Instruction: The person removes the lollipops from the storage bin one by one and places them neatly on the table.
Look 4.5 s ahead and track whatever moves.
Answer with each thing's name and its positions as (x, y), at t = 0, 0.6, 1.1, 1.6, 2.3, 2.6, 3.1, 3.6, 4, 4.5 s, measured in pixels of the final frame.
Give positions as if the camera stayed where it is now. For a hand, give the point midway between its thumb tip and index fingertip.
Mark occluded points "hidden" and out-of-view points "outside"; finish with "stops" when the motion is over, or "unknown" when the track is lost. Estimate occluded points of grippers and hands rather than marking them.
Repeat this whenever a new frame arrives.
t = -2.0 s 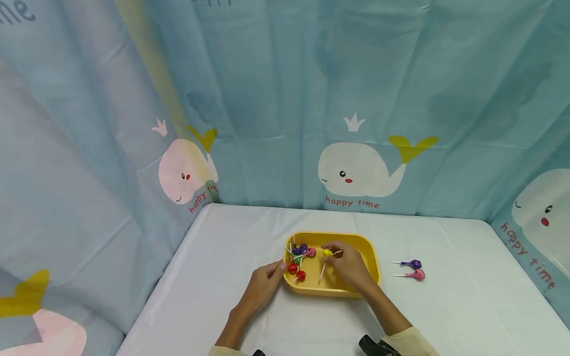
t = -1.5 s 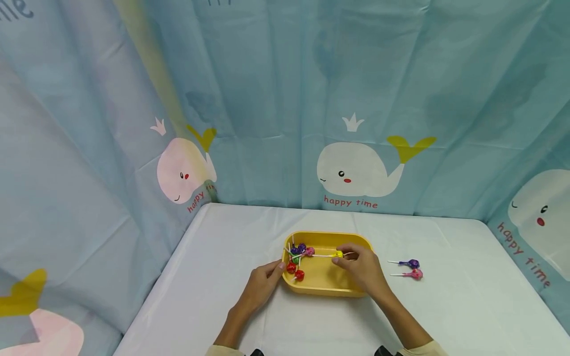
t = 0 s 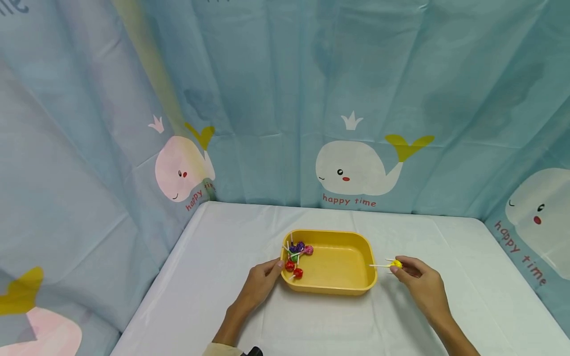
yellow lollipop: (395, 264) (413, 274) (419, 281) stops
right hand: (389, 263) (407, 275) (416, 281) (419, 282) (419, 281) (420, 280) (416, 271) (405, 265) (392, 260) (375, 258)

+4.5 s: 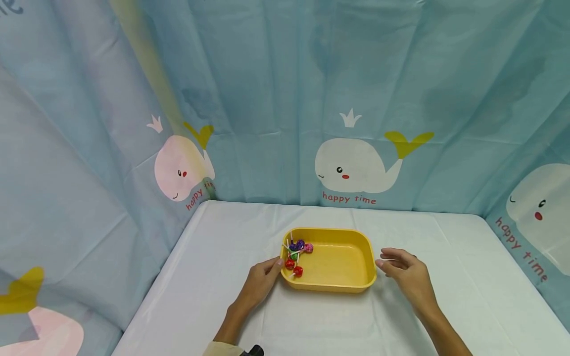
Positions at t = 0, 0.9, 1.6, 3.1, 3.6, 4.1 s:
right hand: (375, 255) (347, 253) (330, 252) (307, 247) stops

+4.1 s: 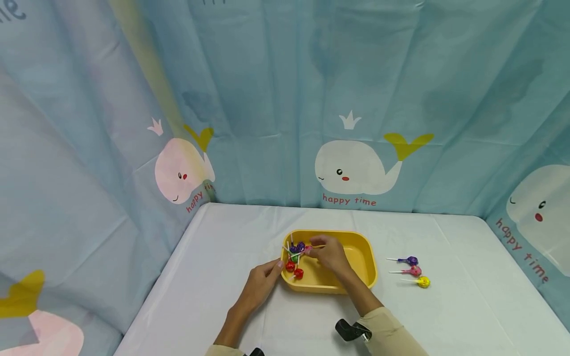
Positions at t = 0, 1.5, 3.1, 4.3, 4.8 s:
pink lollipop: (308, 251) (309, 255) (336, 256) (371, 262) (390, 268)
right hand: (303, 249) (303, 256) (331, 256) (366, 260) (384, 267)

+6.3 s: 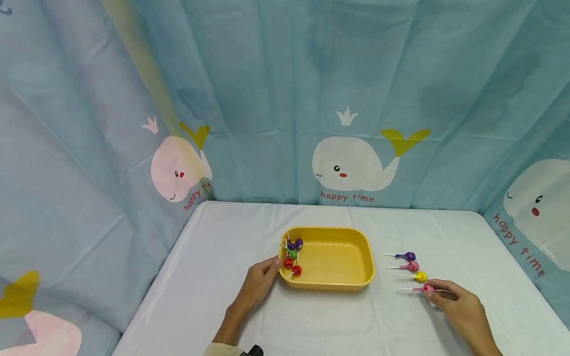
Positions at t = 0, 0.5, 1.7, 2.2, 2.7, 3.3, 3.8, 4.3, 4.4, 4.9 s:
right hand: (424, 289) (423, 293) (420, 279) (401, 269) (380, 265) (357, 262) (338, 261) (324, 257) (321, 256) (311, 256)

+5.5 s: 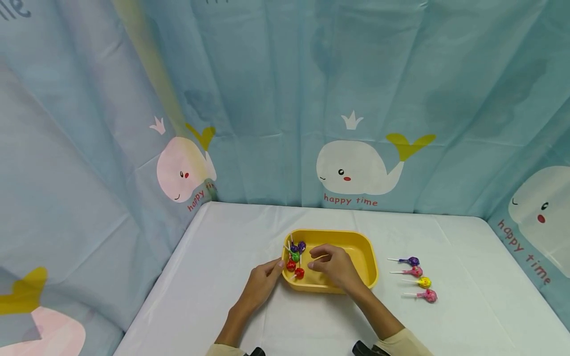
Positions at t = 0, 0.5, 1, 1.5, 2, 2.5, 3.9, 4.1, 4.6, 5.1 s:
red lollipop: (299, 274) (299, 274) (299, 274) (299, 273) (299, 272) (306, 266) (345, 265) (352, 267) (368, 274) (386, 281)
right hand: (305, 262) (299, 266) (295, 270) (293, 274) (293, 275) (298, 272) (340, 265) (346, 266) (362, 272) (381, 278)

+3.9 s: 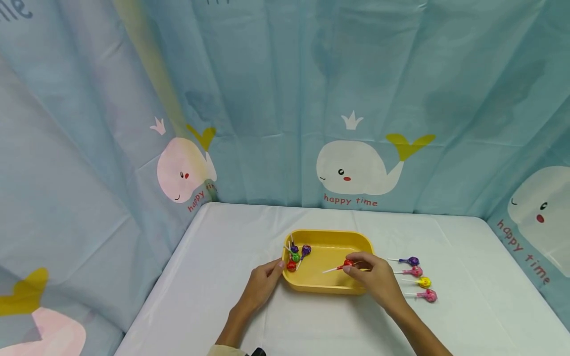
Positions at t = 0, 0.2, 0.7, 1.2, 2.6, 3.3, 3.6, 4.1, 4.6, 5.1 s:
red lollipop: (346, 265) (352, 267) (368, 274) (387, 281) (429, 303) (434, 307) (434, 307) (431, 306) stops
right hand: (340, 265) (346, 266) (362, 272) (381, 278) (425, 302) (431, 309) (430, 309) (432, 305) (432, 294) (412, 281)

